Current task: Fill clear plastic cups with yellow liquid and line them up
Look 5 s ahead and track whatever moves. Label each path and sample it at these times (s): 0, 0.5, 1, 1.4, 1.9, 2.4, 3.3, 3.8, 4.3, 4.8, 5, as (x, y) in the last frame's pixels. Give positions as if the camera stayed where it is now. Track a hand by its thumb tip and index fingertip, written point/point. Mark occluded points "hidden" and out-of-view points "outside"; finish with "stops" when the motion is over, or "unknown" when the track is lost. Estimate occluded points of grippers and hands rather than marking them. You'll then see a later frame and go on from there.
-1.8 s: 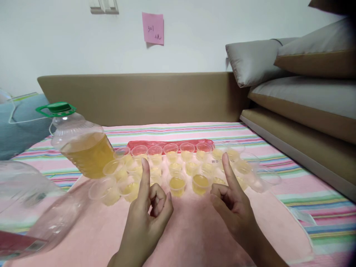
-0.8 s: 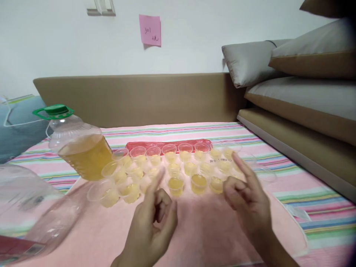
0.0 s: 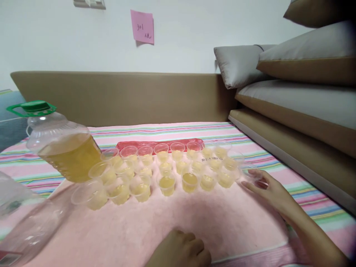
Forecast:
clear plastic cup: (250, 178) (246, 153) (174, 166) (166, 174) stops
left hand: outside/(200, 265) (193, 232)/(173, 233) (162, 181)/(152, 153) (168, 189)/(163, 162) (163, 183)/(158, 161) (163, 184)/(159, 160) (164, 184)/(159, 156) (164, 183)/(160, 155) (162, 183)/(159, 156) stops
right hand: (243, 181)/(247, 172) (242, 163)/(245, 148) (190, 172)/(178, 159) (186, 172)/(166, 164) (180, 173)/(171, 144) (176, 170)/(167, 149) (177, 170)/(166, 154) (177, 171)/(167, 149) (177, 170)/(182, 134) (177, 168)/(174, 140) (176, 169)/(168, 148)

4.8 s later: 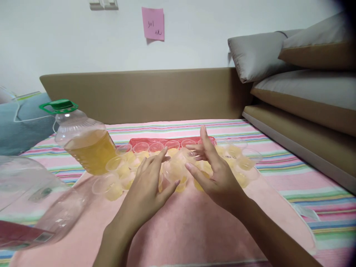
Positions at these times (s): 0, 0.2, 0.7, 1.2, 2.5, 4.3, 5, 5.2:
clear plastic cup: (179, 167) (179, 167) (178, 166) (177, 168) (179, 167) (306, 159) (285, 162) (282, 162)
left hand: (175, 178)/(170, 148) (174, 177)/(170, 148) (173, 177)/(169, 148) (172, 178)/(170, 148) (170, 177)/(171, 148) outside/(251, 266) outside/(243, 262) outside/(240, 260)
right hand: (191, 163)/(189, 135) (190, 164)/(182, 143) (189, 166)/(180, 143) (188, 167)/(178, 151) (190, 169)/(180, 153) (296, 161)/(350, 145) (277, 163)/(308, 151) (276, 163)/(306, 151)

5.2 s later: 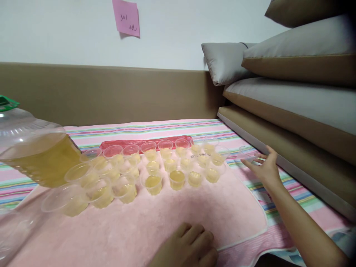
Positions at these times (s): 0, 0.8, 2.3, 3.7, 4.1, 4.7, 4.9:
clear plastic cup: (212, 174) (214, 173) (147, 151) (129, 181) (128, 183) (121, 184) (121, 185)
right hand: (241, 158)/(263, 147) (210, 180)/(216, 165) (153, 153)/(161, 135) (130, 185)/(128, 167) (131, 185)/(126, 167) (126, 188)/(119, 174) (127, 189)/(116, 175)

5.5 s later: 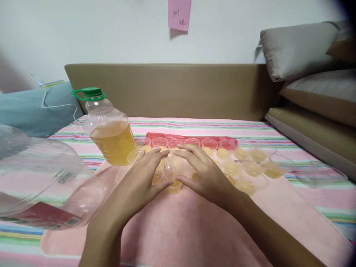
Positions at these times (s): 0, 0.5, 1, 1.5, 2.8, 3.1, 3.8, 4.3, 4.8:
right hand: (179, 175)/(174, 155) (184, 167)/(186, 138) (185, 168)/(179, 153) (185, 169)/(179, 154) (184, 170)/(180, 152) (182, 171)/(179, 150) (183, 170)/(194, 130) (183, 169)/(183, 138) (185, 167)/(183, 141)

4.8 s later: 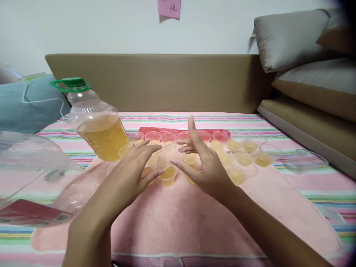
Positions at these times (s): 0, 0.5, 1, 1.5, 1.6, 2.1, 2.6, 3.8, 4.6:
clear plastic cup: (168, 157) (168, 158) (168, 158) (168, 158) (168, 159) (168, 158) (168, 156) (169, 158) (187, 164)
left hand: (163, 168)/(162, 148) (162, 171)/(162, 150) (165, 170)/(158, 148) (164, 169)/(155, 141) (164, 172)/(158, 149) (163, 169)/(156, 145) (163, 168)/(157, 144) (164, 168)/(158, 147) (174, 172)/(177, 143)
right hand: (175, 159)/(172, 133) (173, 162)/(169, 141) (174, 160)/(176, 129) (174, 160)/(184, 119) (174, 160)/(188, 116) (175, 159)/(175, 130) (175, 160)/(178, 126) (176, 158)/(184, 124) (179, 177)/(191, 125)

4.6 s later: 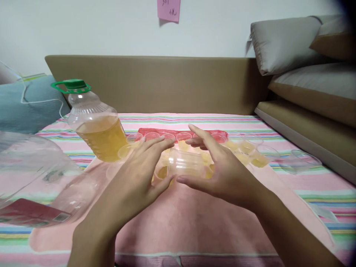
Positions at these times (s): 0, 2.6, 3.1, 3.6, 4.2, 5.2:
clear plastic cup: (185, 165) (312, 157) stops
clear plastic cup: (236, 174) (236, 174) (236, 174) (236, 174) (236, 173) (265, 161)
right hand: (177, 176)/(189, 127) (300, 154)/(335, 147) (320, 148)/(347, 145) (262, 160)/(255, 156) (241, 179)/(242, 159) (274, 158)/(266, 142)

